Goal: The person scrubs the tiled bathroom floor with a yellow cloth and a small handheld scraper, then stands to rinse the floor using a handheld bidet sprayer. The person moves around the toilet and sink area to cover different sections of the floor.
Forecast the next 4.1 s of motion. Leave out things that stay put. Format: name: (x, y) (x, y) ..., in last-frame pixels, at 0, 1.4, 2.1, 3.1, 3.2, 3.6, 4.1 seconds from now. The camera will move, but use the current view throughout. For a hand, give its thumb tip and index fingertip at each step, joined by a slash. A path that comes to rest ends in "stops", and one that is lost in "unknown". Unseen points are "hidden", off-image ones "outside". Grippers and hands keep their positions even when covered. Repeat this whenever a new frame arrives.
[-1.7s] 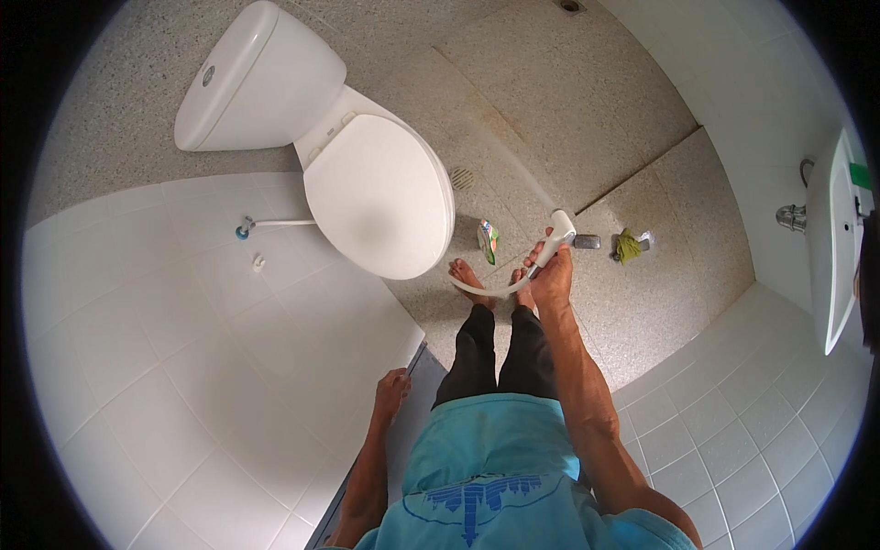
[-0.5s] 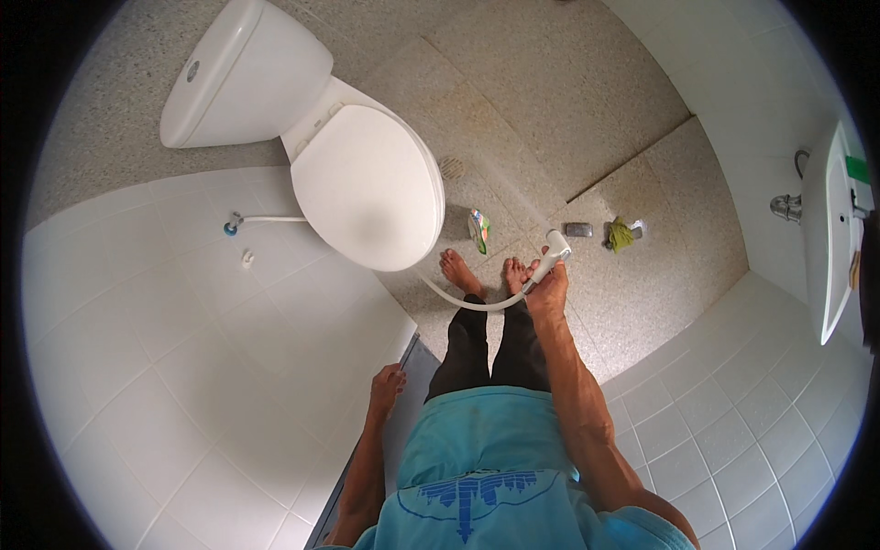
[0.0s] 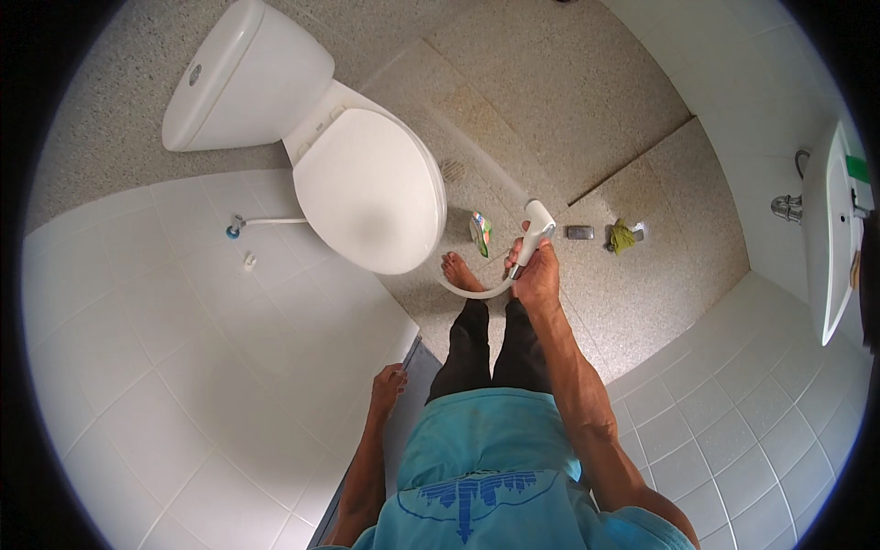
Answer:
white bidet sprayer with hose: (535, 231) (574, 245) (594, 283) (611, 312) (613, 313) (616, 324) (575, 357)
left hand: (401, 372)/(402, 367) (405, 371)/(406, 365) (399, 368)/(400, 361) (362, 325)/(365, 316) (367, 322)/(369, 311) (445, 326)/(453, 293) (402, 351)/(399, 338)
right hand: (548, 236)/(525, 226) (586, 248)/(569, 235) (607, 286)/(595, 274) (622, 320)/(614, 303) (623, 323)/(616, 306) (626, 335)/(621, 314) (595, 371)/(576, 348)

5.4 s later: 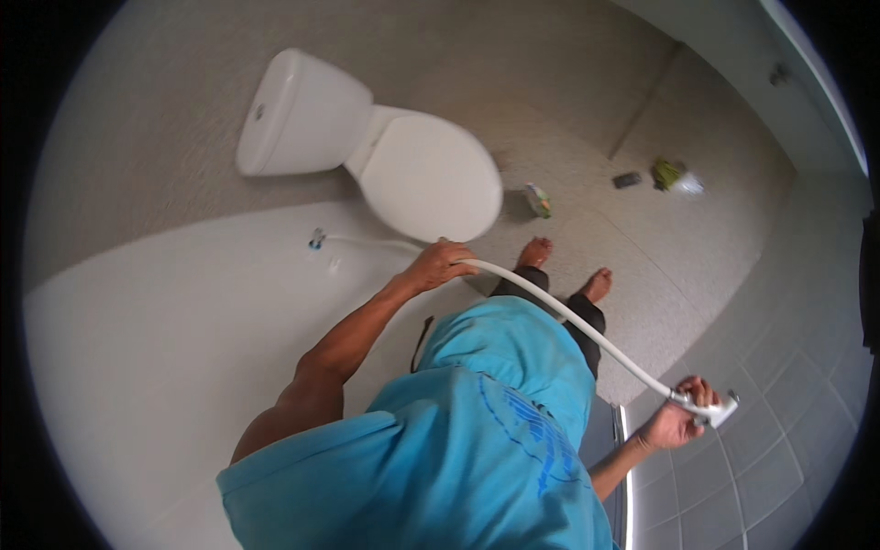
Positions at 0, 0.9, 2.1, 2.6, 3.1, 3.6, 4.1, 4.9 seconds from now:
white bidet sprayer with hose: (705, 410) (681, 407) (673, 408) (675, 407) (674, 398) (671, 395) (669, 378) (669, 375)
right hand: (698, 428)/(719, 402) (683, 424)/(688, 402) (672, 425)/(685, 405) (672, 422)/(684, 402) (672, 413)/(681, 393) (670, 412)/(679, 391) (671, 385)/(675, 369) (676, 395)/(687, 362)

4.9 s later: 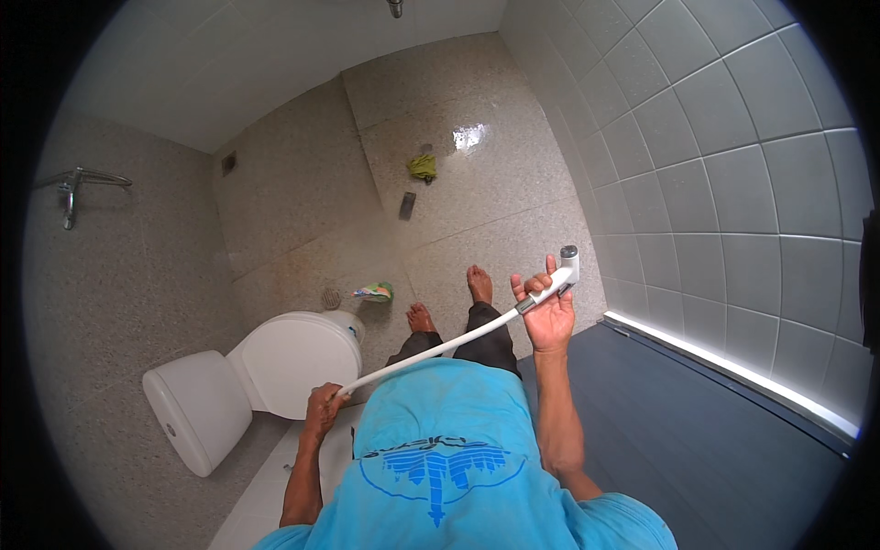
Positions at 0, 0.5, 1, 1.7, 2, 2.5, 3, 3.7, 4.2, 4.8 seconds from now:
white bidet sprayer with hose: (554, 283) (554, 282) (531, 299) (580, 375) (579, 391) (581, 393) (579, 383) (575, 384) (577, 386) (576, 379)
left hand: (347, 397)/(344, 394) (355, 402)/(352, 396) (388, 382)/(388, 383) (474, 381)/(462, 391) (481, 384)/(465, 394) (483, 386)/(468, 395) (474, 391)/(463, 399) (474, 390)/(464, 397) (474, 389)/(462, 397) (470, 398)/(463, 405)
right hand: (573, 288)/(551, 259) (575, 287)/(551, 253) (571, 321)/(529, 283) (593, 389)/(583, 365) (589, 404)/(583, 382) (589, 402)/(584, 384) (589, 390)/(581, 371) (587, 392)/(579, 372) (586, 393)/(581, 375) (584, 389)/(578, 367)

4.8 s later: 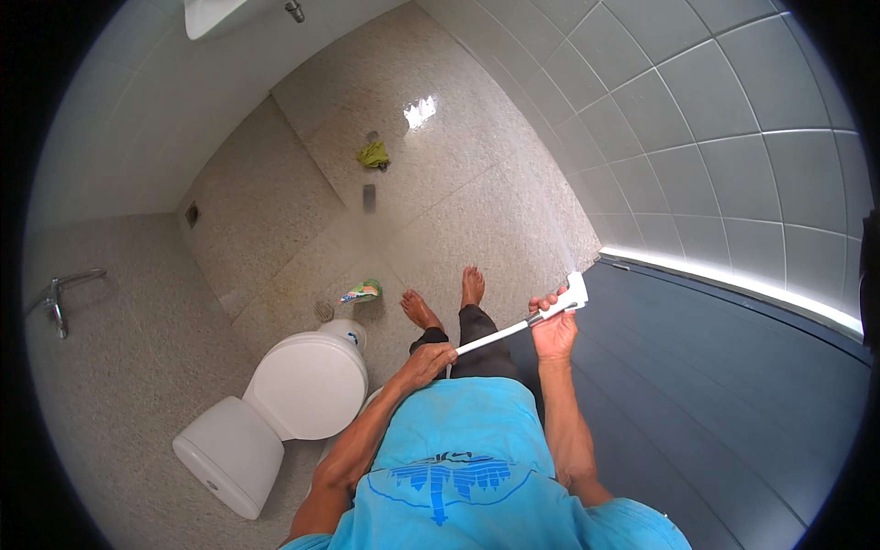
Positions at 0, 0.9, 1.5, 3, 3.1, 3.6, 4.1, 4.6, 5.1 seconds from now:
white bidet sprayer with hose: (564, 301) (572, 361) (573, 370) (559, 335) (559, 328) (551, 330) (545, 322) (542, 325) (530, 311)
left hand: (454, 352)/(451, 363) (464, 349)/(450, 357) (466, 343)/(450, 351) (458, 376)/(449, 386) (458, 380)/(450, 392) (456, 388)/(450, 400) (458, 396)/(454, 407) (463, 399)/(459, 407) (464, 409)/(463, 422)
right hand: (576, 310)/(563, 289) (584, 367)/(578, 354) (584, 376)/(579, 365) (569, 333)/(558, 324) (568, 327)/(556, 318) (560, 324)/(547, 316) (555, 312)/(539, 309) (551, 311)/(536, 311) (540, 295)/(522, 296)

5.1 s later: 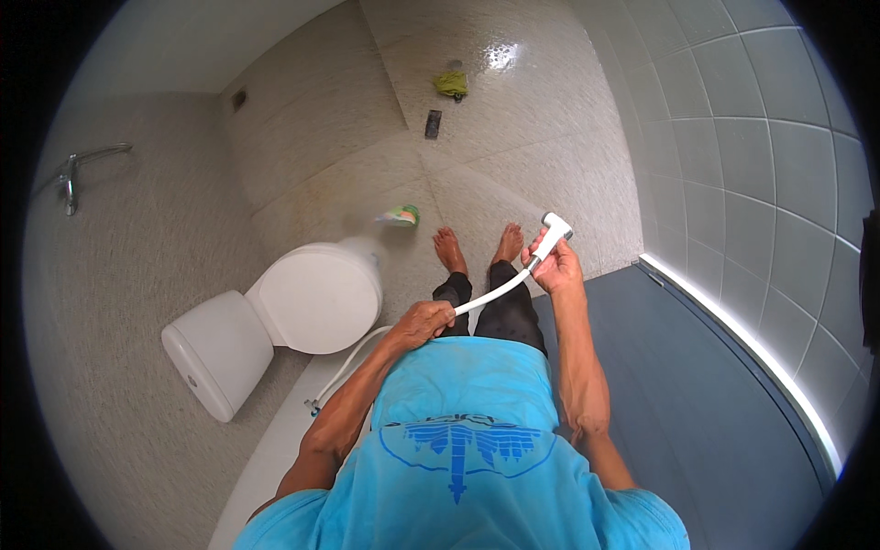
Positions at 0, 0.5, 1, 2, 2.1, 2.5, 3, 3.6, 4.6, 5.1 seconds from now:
white bidet sprayer with hose: (547, 241) (556, 232) (556, 218) (547, 192) (540, 177) (566, 217) (579, 251) (556, 217) (543, 181) (588, 175)
left hand: (453, 311)/(447, 327) (444, 303)/(440, 318) (433, 300)/(429, 320) (405, 290)/(404, 306) (398, 291)/(398, 307) (399, 291)/(400, 305) (418, 283)/(415, 296) (403, 277)/(400, 294) (384, 264)/(386, 285) (431, 242)/(427, 255)
right hand: (563, 236)/(545, 230) (571, 230)/(554, 220) (571, 214)/(552, 207) (575, 196)/(551, 181) (569, 181)/(540, 165) (596, 233)/(577, 202) (602, 256)/(587, 241) (581, 222)/(564, 210) (570, 187)/(550, 177) (604, 181)/(587, 167)

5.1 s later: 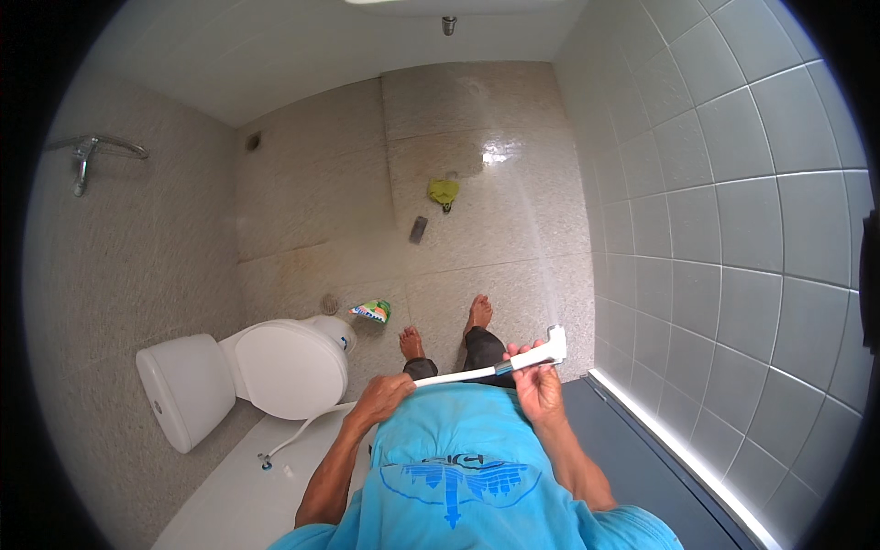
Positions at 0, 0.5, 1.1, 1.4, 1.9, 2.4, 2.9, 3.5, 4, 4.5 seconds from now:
white bidet sprayer with hose: (538, 353) (539, 371) (527, 389) (526, 379) (526, 403) (525, 369) (496, 325) (477, 313) (464, 311) (445, 308)
left hand: (413, 387)/(407, 391) (415, 387)/(409, 392) (403, 379)/(396, 383) (397, 376)/(392, 381) (398, 381)/(393, 384) (385, 380)/(382, 386) (369, 387)/(368, 394) (358, 391)/(360, 397) (349, 397)/(355, 401) (350, 402)/(354, 407)
right hand: (548, 366)/(539, 345) (544, 386)/(537, 362) (525, 403)/(527, 381) (522, 397)/(525, 371) (508, 425)/(519, 391) (517, 394)/(519, 360) (506, 336)/(494, 313) (490, 324)/(477, 301) (473, 331)/(460, 299) (449, 330)/(434, 299)

